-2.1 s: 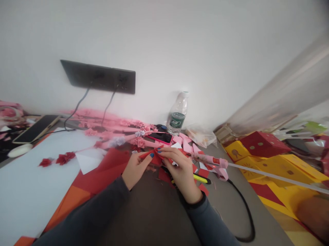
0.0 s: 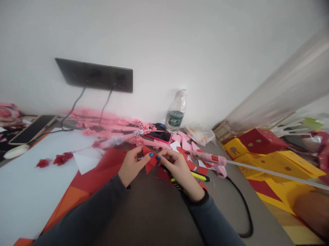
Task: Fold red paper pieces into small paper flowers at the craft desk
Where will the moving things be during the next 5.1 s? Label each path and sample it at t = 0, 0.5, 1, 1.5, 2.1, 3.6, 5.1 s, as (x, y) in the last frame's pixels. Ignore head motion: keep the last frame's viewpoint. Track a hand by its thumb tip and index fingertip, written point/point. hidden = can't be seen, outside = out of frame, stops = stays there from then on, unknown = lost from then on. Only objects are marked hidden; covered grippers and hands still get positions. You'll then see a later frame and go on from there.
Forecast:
small folded red paper: (151, 159) (155, 163) (158, 159) (157, 163) (156, 160) (154, 157) (156, 162)
left hand: (153, 153)/(152, 156) (154, 154)/(149, 158) (156, 155)/(149, 161) (157, 157)/(153, 160) (157, 156)/(153, 159) (155, 155)/(159, 155) (158, 158)/(160, 153)
right hand: (157, 156)/(158, 160) (158, 154)/(160, 159) (163, 150)/(161, 157) (157, 155)/(158, 160) (164, 153)/(161, 153) (159, 155)/(157, 150) (163, 153)/(159, 154)

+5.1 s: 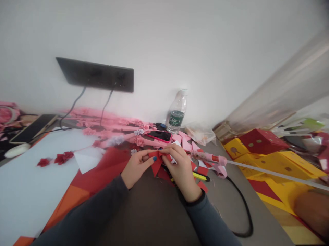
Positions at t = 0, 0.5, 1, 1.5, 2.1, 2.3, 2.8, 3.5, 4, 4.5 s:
small folded red paper: (157, 161) (152, 161) (155, 157) (155, 160) (157, 157) (158, 156) (160, 152) (159, 154) (157, 154) (157, 157)
left hand: (159, 158)/(161, 152) (155, 152)/(154, 149) (155, 156)/(154, 153) (155, 155)/(154, 157) (155, 154)/(156, 153) (154, 156)/(155, 155) (157, 156)/(154, 148) (152, 154)/(151, 149) (149, 157)/(152, 149) (149, 157)/(150, 155)
right hand: (163, 153)/(159, 154) (160, 156)/(153, 154) (158, 154)/(161, 159) (158, 155)/(160, 162) (158, 156)/(162, 161) (157, 157)/(161, 163) (161, 152)/(164, 154) (157, 157)/(160, 157) (156, 159)/(157, 160) (156, 162)/(159, 165)

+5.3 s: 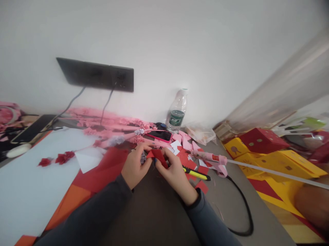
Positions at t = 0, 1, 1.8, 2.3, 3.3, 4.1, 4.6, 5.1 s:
left hand: (149, 157)/(153, 152) (158, 156)/(153, 160) (159, 157)/(151, 162) (158, 155)/(148, 165) (158, 155)/(160, 161) (159, 161)/(155, 164) (160, 164)/(157, 167) (159, 161)/(155, 170)
right hand: (158, 160)/(161, 162) (161, 151)/(162, 163) (161, 153)/(161, 161) (160, 152)/(162, 162) (160, 157)/(161, 164) (160, 156)/(158, 161) (160, 158)/(163, 169) (160, 156)/(164, 169)

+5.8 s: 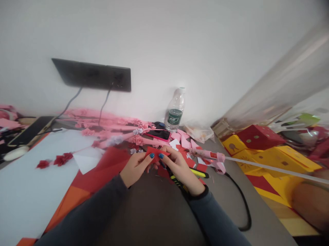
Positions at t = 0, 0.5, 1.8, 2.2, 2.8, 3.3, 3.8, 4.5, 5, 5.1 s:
left hand: (157, 154)/(158, 166) (155, 151)/(153, 164) (154, 152)/(154, 161) (158, 155)/(160, 152) (156, 155)/(158, 153) (156, 157)/(159, 156) (155, 156)/(151, 159) (158, 156)/(156, 157) (155, 155)/(155, 156) (155, 157)/(154, 149)
right hand: (159, 153)/(162, 161) (157, 158)/(155, 151) (158, 158)/(156, 160) (160, 153)/(160, 157) (161, 153)/(160, 148) (160, 154)/(160, 154) (157, 154)/(157, 155) (158, 153)/(160, 160) (155, 157)/(158, 163) (155, 156)/(159, 163)

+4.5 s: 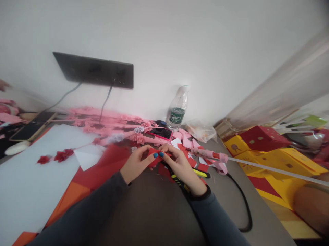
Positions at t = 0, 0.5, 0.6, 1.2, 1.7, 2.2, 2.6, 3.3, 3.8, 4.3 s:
left hand: (159, 154)/(157, 156) (156, 154)/(156, 155) (157, 155)/(155, 148) (155, 155)/(155, 152) (154, 154)/(154, 149) (155, 155)/(157, 150) (154, 155)/(156, 150) (156, 153)/(155, 143) (156, 152)/(154, 146) (152, 148)/(150, 140)

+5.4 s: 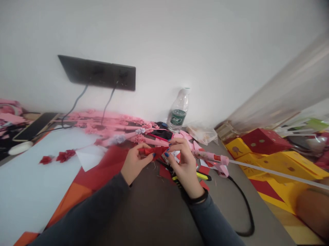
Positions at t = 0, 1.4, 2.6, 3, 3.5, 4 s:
left hand: (156, 155)/(151, 153) (160, 156)/(156, 153) (156, 150)/(154, 151) (156, 149)/(154, 147) (156, 152)/(150, 150) (158, 157)/(158, 149)
right hand: (167, 152)/(167, 153) (165, 154)/(165, 151) (170, 149)/(168, 150) (163, 157)/(157, 159) (162, 157)/(157, 159) (162, 153)/(165, 153)

